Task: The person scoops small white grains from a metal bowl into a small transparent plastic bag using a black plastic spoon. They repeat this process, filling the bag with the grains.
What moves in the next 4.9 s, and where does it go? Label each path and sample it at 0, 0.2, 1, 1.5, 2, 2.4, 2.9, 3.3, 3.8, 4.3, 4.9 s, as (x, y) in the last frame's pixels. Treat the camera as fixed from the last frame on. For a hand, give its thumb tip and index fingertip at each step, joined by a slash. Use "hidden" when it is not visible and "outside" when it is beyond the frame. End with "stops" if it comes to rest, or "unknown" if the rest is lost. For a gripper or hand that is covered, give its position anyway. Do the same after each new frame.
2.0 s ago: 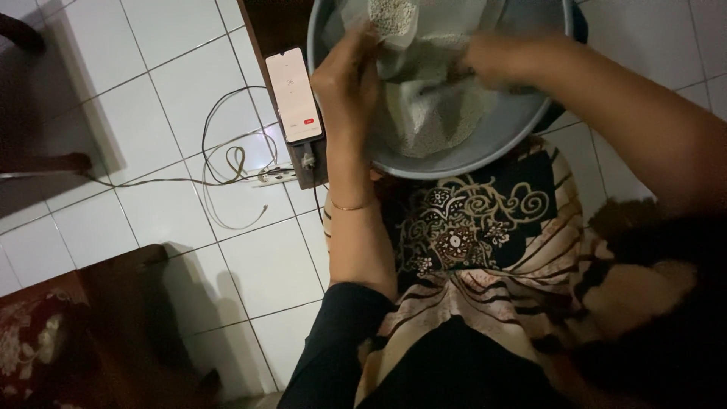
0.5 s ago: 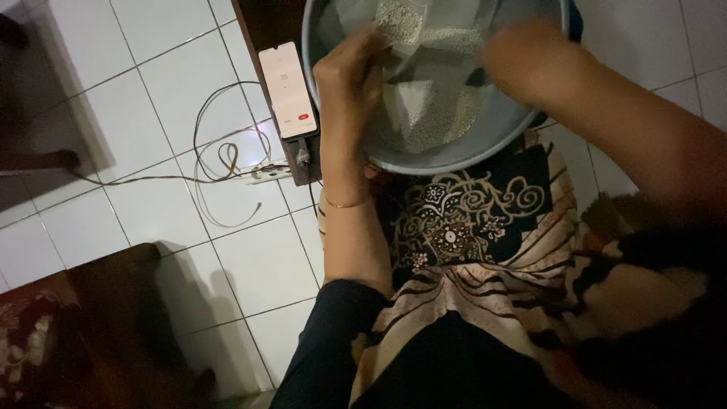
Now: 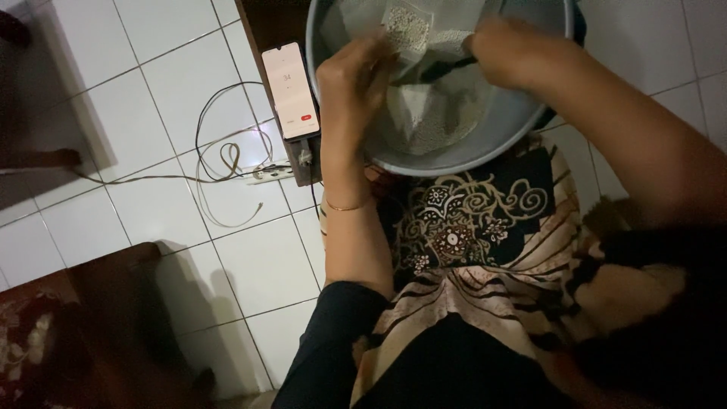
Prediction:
black plastic spoon: (452, 66) (461, 107) (458, 119) (455, 112) (452, 104) (463, 91) (464, 85) (478, 55) (472, 101) (447, 120) (447, 111)
small transparent plastic bag: (407, 31) (407, 35) (407, 48) (389, 98) (388, 129) (375, 137) (381, 117) (388, 105) (391, 120) (400, 130) (405, 127)
left hand: (390, 57)/(391, 49) (391, 62)/(390, 54) (391, 73)/(384, 77) (360, 132)/(373, 131) (359, 143)/(371, 136) (350, 146)/(348, 122) (351, 130)/(355, 121) (363, 108)/(364, 106) (366, 108)/(374, 109) (376, 113)/(384, 115) (376, 116)/(384, 112)
right hand: (502, 61)/(471, 49) (499, 90)/(473, 86) (478, 110)/(466, 114) (474, 101)/(458, 99) (472, 98)/(464, 98) (487, 89)/(476, 87) (489, 88)/(474, 79) (510, 61)/(492, 46) (514, 98)/(496, 91) (482, 123)/(471, 116) (486, 106)/(487, 134)

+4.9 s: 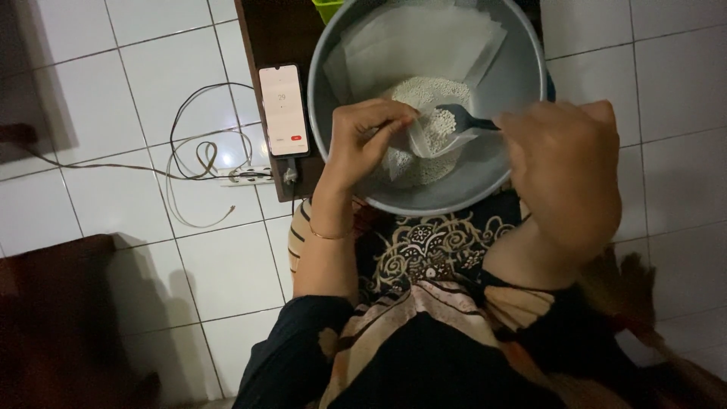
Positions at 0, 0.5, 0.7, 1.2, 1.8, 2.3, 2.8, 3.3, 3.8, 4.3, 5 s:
black plastic spoon: (478, 123) (485, 119) (483, 116) (479, 114) (493, 81) (452, 120) (436, 144) (447, 157) (476, 148) (536, 114) (484, 103)
small transparent plastic bag: (435, 133) (431, 130) (430, 129) (429, 128) (421, 118) (428, 99) (433, 99) (435, 100) (442, 103) (450, 110) (447, 115)
left hand: (408, 118)/(417, 116) (403, 115)/(412, 115) (402, 115)/(410, 117) (404, 115)/(409, 115) (394, 106)/(401, 107) (394, 94)/(401, 93) (398, 94)/(407, 93) (401, 93)/(409, 94) (406, 96)/(416, 96) (422, 101)/(428, 99) (422, 102)/(432, 100)
right hand: (518, 123)/(514, 149) (521, 124)/(509, 125) (527, 121)/(511, 130) (521, 119)/(514, 137) (534, 91)/(526, 111) (483, 120)/(466, 108) (465, 146)/(461, 134) (470, 142)/(455, 137) (509, 140)/(496, 142) (580, 106)/(565, 105) (537, 107)/(547, 116)

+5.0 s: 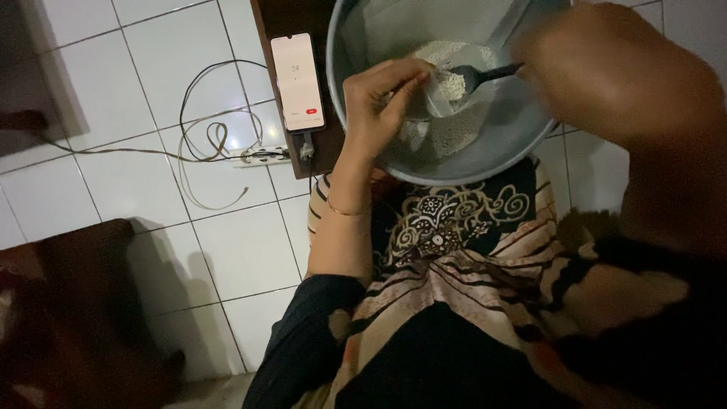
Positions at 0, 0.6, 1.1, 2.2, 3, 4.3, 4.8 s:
black plastic spoon: (488, 75) (498, 72) (484, 80) (509, 68) (497, 106) (502, 112) (489, 97)
left hand: (420, 76)/(431, 74) (425, 77)/(432, 73) (425, 76)/(434, 73) (410, 67)/(417, 61) (408, 69)/(416, 71) stops
right hand: (545, 78)/(556, 88) (557, 92)/(565, 107) (544, 90)/(537, 100) (583, 48)/(557, 69) (522, 87)/(521, 87) (539, 97)/(530, 99) unknown

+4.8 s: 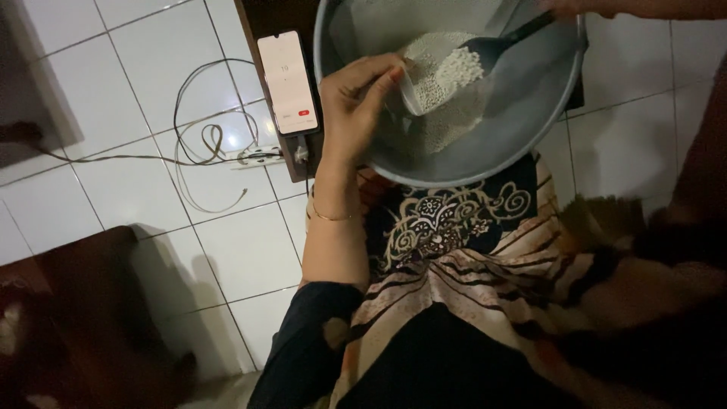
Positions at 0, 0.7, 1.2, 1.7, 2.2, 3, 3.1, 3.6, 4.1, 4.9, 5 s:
black plastic spoon: (482, 93) (456, 69) (454, 66) (454, 59) (464, 43) (464, 45) (463, 43) (455, 66) (505, 74) (445, 124) (444, 128)

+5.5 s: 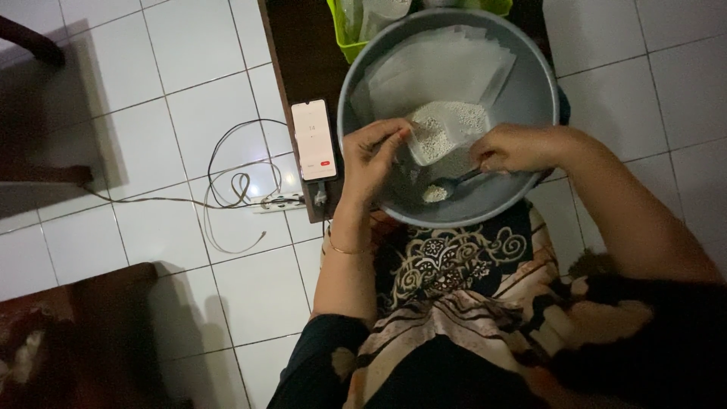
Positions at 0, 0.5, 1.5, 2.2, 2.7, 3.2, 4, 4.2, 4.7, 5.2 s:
black plastic spoon: (458, 182) (514, 152) (465, 120) (451, 126) (469, 135) (500, 109) (455, 140) (447, 104) (440, 130) (411, 167)
small transparent plastic bag: (435, 139) (433, 139) (434, 144) (435, 144) (432, 141) (433, 137) (403, 124) (385, 120) (398, 120) (411, 124)
left hand: (407, 130)/(411, 127) (407, 133)/(413, 131) (410, 135)/(416, 134) (409, 133)/(415, 130) (409, 130)/(416, 128) (406, 127)/(413, 128) (369, 115)/(373, 106) (352, 113)/(356, 102) (363, 111)/(369, 102) (379, 114)/(384, 105)
right hand: (483, 166)/(477, 170) (550, 144)/(532, 142) (517, 107)/(506, 120) (500, 134)/(489, 150) (516, 136)/(509, 162) (559, 125)/(537, 118) (490, 142)/(470, 133) (479, 122)/(466, 109) (469, 137)/(454, 135) (429, 153)/(427, 153)

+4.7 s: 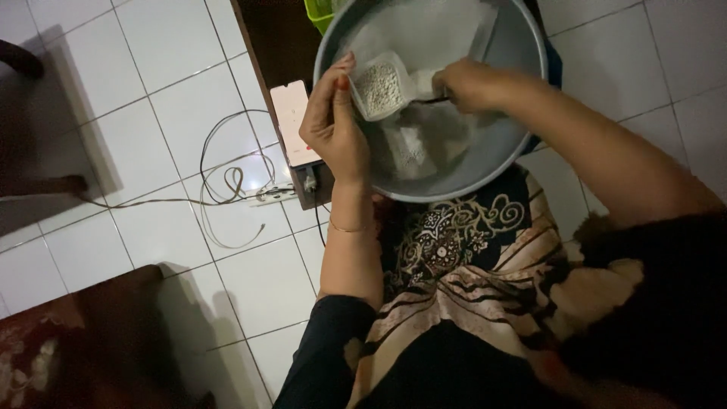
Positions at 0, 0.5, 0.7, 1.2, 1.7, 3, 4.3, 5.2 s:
black plastic spoon: (431, 100) (404, 142) (420, 147) (459, 153) (478, 127) (452, 105) (447, 108) (474, 105)
small transparent plastic bag: (381, 87) (395, 91) (408, 91) (398, 100) (409, 105) (428, 121) (428, 118) (420, 107)
left hand: (342, 81)/(347, 70) (360, 83)/(364, 73) (378, 86)/(384, 78) (372, 92)/(378, 91) (379, 93)/(384, 86) (407, 102)/(416, 100) (402, 100)/(411, 98) (388, 92)/(397, 88)
right hand: (461, 105)/(445, 104) (422, 125)/(419, 126) (438, 135)/(427, 137) (475, 132)/(466, 143) (513, 112)/(497, 122) (504, 92)/(492, 99) (497, 113)/(493, 136) (516, 96)/(514, 107)

